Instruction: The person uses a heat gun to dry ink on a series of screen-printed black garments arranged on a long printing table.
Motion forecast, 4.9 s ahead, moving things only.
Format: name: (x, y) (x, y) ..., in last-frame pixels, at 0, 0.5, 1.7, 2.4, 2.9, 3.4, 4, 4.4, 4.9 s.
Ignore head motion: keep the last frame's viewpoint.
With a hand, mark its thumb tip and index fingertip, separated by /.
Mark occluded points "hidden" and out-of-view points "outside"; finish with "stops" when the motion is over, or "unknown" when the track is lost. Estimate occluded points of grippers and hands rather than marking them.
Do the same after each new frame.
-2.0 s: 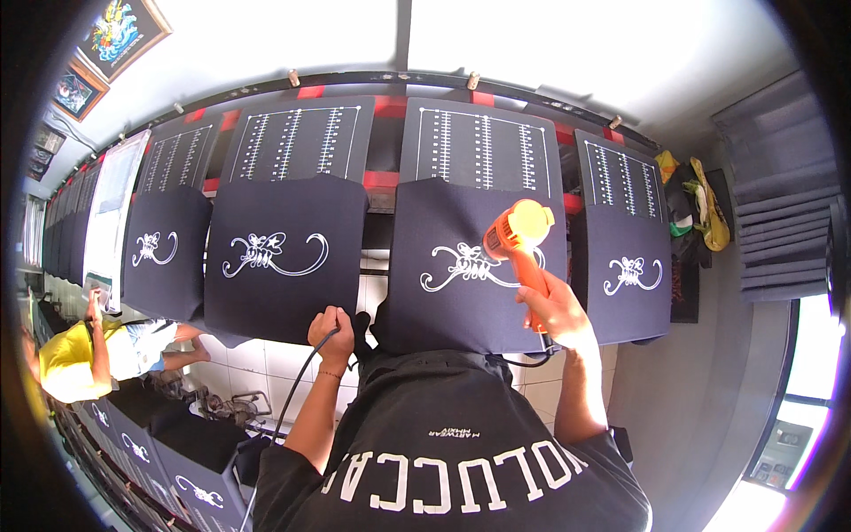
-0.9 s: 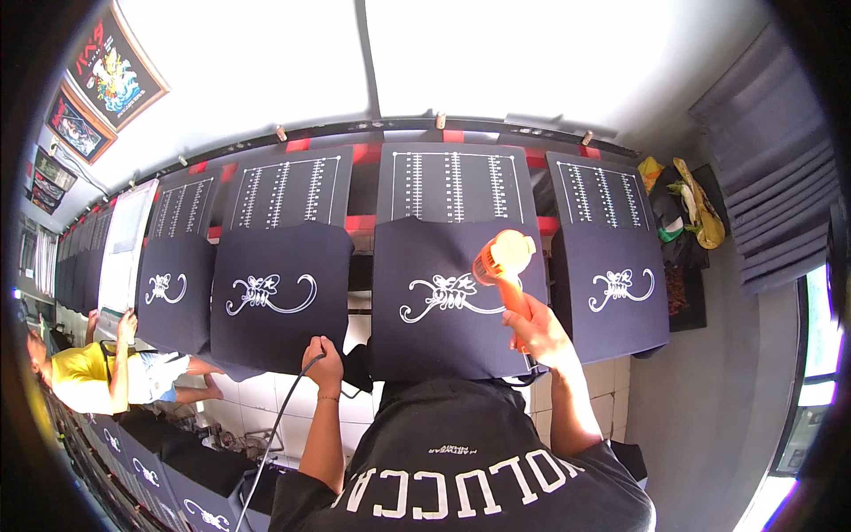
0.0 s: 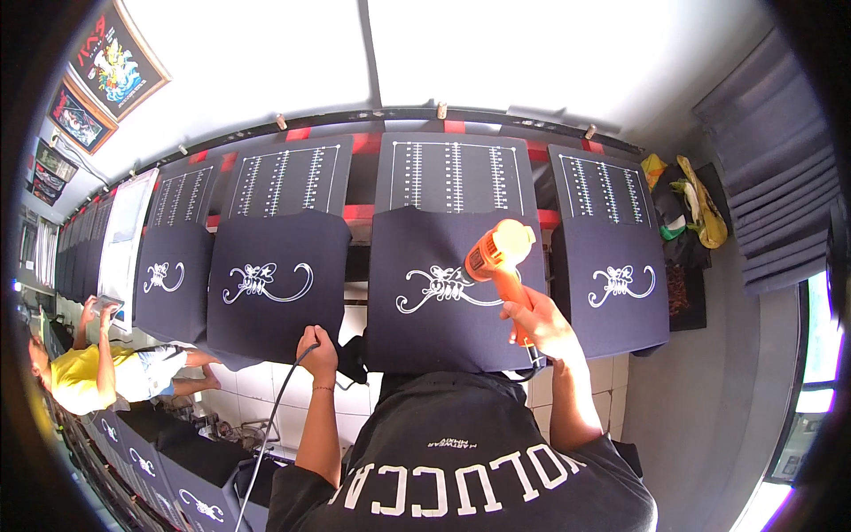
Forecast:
orange heat gun: (503, 259) (492, 264) (280, 247) (285, 244) (297, 252) (293, 270) (285, 281) (273, 284) (255, 283)
black power cord: (300, 359) (300, 358) (177, 340) (185, 335) stops
left hand: (317, 326)/(319, 337) (319, 326)/(321, 336) (188, 312)/(193, 321) (189, 309)/(195, 316) (188, 309)/(194, 317) (188, 308)/(193, 316) (188, 308)/(193, 315) (191, 309)/(196, 315) (197, 310)/(199, 318)
right hand: (507, 304)/(506, 305) (492, 315)/(492, 313) (275, 291)/(287, 291) (282, 289)/(292, 293) (294, 301)/(305, 296) (290, 317)/(302, 314) (279, 329)/(294, 322) (267, 331)/(283, 324) (247, 330)/(261, 325)

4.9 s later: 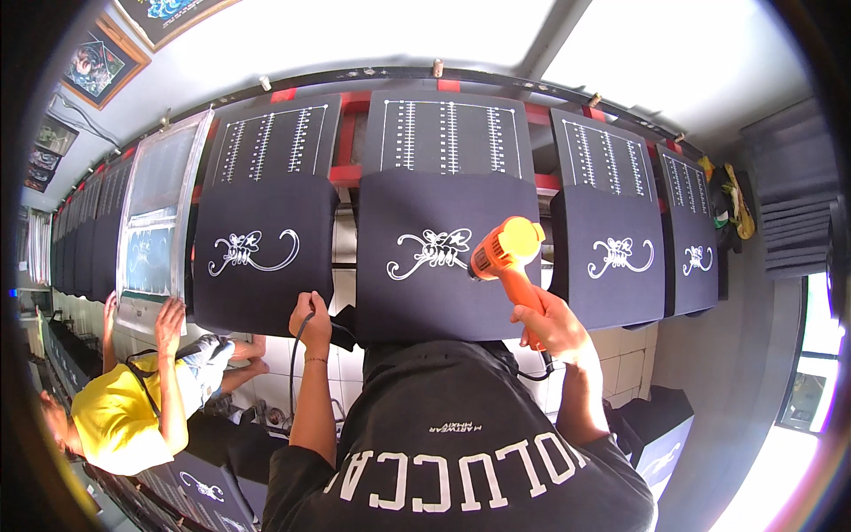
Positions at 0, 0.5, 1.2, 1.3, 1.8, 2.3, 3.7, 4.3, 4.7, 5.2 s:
orange heat gun: (509, 257) (488, 246) (475, 237) (464, 246) (467, 227) (494, 231) (474, 228) (455, 219) (446, 227) (420, 217)
right hand: (516, 312)/(512, 304) (494, 301)/(492, 293) (479, 295)/(478, 287) (476, 296)/(475, 289) (474, 282)/(475, 282) (500, 284)/(498, 280) (485, 279)/(485, 277) (465, 271)/(465, 268) (460, 278)/(462, 271) (435, 269)/(438, 265)

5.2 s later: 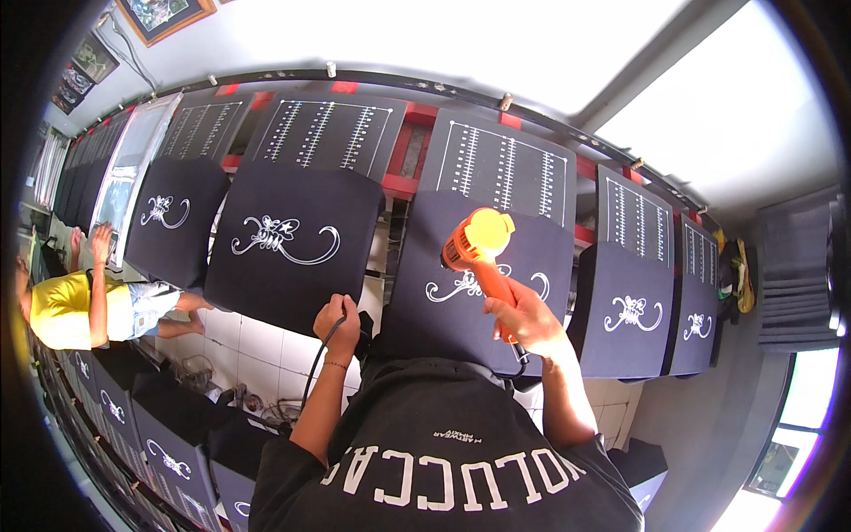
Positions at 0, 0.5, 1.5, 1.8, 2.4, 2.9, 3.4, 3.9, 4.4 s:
orange heat gun: (481, 249) (487, 248) (493, 282) (468, 291) (459, 278) (462, 284) (508, 276) (515, 284) (544, 299)
black power cord: (330, 334) (329, 333) (331, 332) (331, 333) (331, 332) (331, 332) (331, 331) (323, 331) (230, 350)
left hand: (347, 297)/(344, 307) (346, 296)/(343, 307) (347, 296)/(345, 307) (347, 296)/(345, 306) (346, 296)/(345, 305) (346, 296)/(344, 305) (345, 295)/(343, 306) (347, 298)/(344, 306) (256, 311)/(259, 317)
right hand: (488, 301)/(487, 297) (492, 304)/(490, 298) (502, 336)/(499, 317) (480, 345)/(476, 322) (468, 332)/(464, 312) (472, 340)/(467, 316) (509, 329)/(507, 315) (521, 338)/(517, 323) (545, 350)/(539, 340)

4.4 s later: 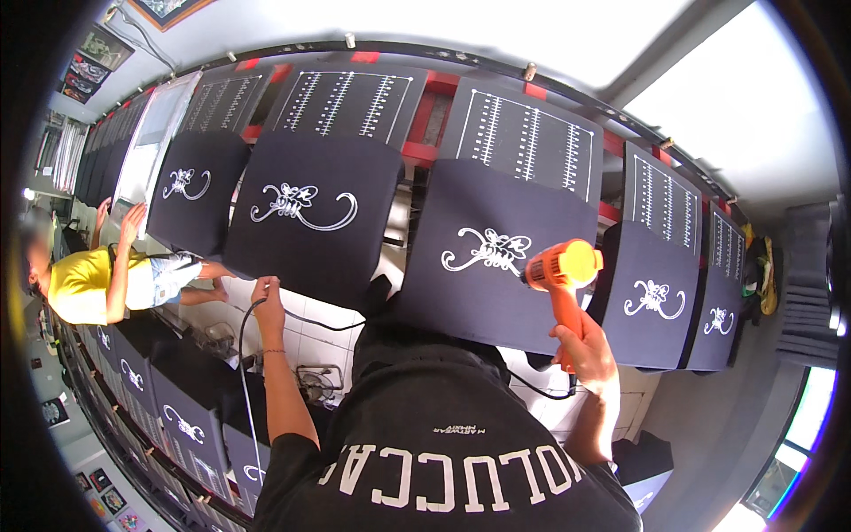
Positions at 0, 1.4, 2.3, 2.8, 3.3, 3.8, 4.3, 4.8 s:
orange heat gun: (562, 275) (327, 178) (344, 186) (337, 202) (330, 217) (326, 220) (341, 214) (321, 219)
black power cord: (247, 315) (202, 250) stops
left hand: (275, 277)/(278, 283) (213, 224)/(214, 228) stops
right hand: (560, 329)/(556, 318) (311, 227)/(324, 231) (327, 232)/(338, 239) (322, 251)/(332, 256) (307, 273)/(323, 268) (305, 273)/(319, 268) (321, 268)/(332, 264) (307, 269)/(318, 267)

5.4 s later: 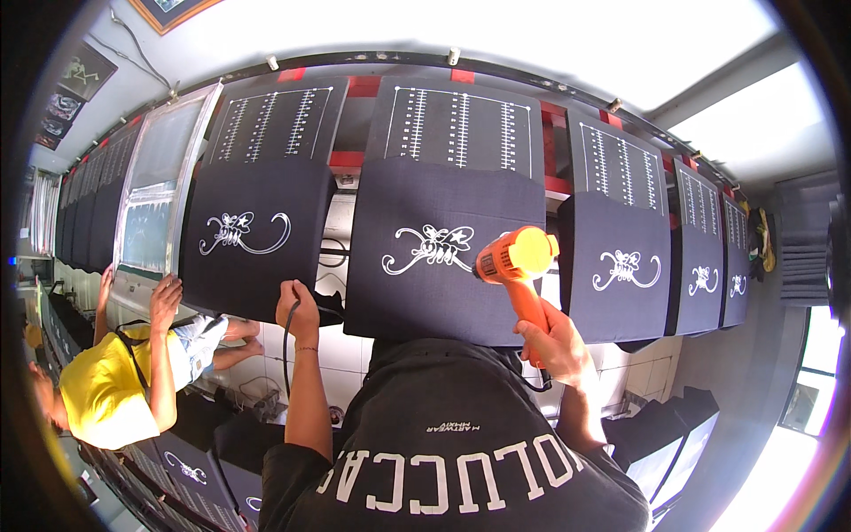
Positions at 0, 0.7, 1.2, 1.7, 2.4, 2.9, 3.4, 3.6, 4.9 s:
orange heat gun: (517, 265) (486, 249) (468, 248) (446, 237) (494, 237) (500, 228) (489, 217) (491, 228) (445, 229)
right hand: (523, 324)/(519, 312) (495, 308)/(491, 295) (474, 306)/(472, 296) (445, 298)/(448, 292) (490, 292)/(489, 288) (495, 282)/(495, 280) (488, 271)/(487, 270) (487, 281)/(488, 283) (453, 285)/(453, 280)

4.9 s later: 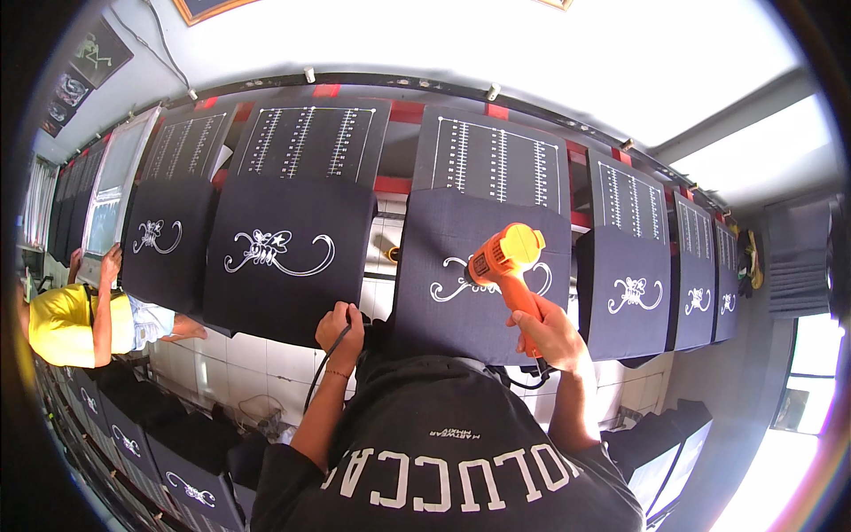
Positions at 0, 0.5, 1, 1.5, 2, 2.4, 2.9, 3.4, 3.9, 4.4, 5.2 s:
orange heat gun: (507, 262) (478, 250) (479, 252) (508, 269) (504, 270) (489, 289) (469, 277) (464, 278) (503, 274) (536, 281) (339, 234)
black power cord: (334, 343) (336, 343) (337, 342) (337, 340) (338, 337) (337, 337) (338, 336) (339, 336) (338, 336) (329, 343) (179, 341)
left hand: (352, 306)/(348, 313) (351, 306)/(349, 313) (351, 305)/(348, 312) (349, 302)/(345, 311) (347, 300)/(345, 310) (347, 300)/(345, 310) (348, 300)/(345, 309) (349, 300)/(345, 309) (348, 300)/(345, 310) (344, 305)/(344, 306) (177, 313)/(177, 310)
right hand: (515, 313)/(510, 308) (490, 304)/(487, 297) (491, 303)/(487, 294) (520, 319)/(515, 311) (515, 324)/(509, 312) (506, 339)/(498, 327) (488, 331)/(484, 323) (486, 331)/(483, 324) (516, 330)/(511, 314) (547, 330)/(539, 318) (342, 296)/(346, 292)

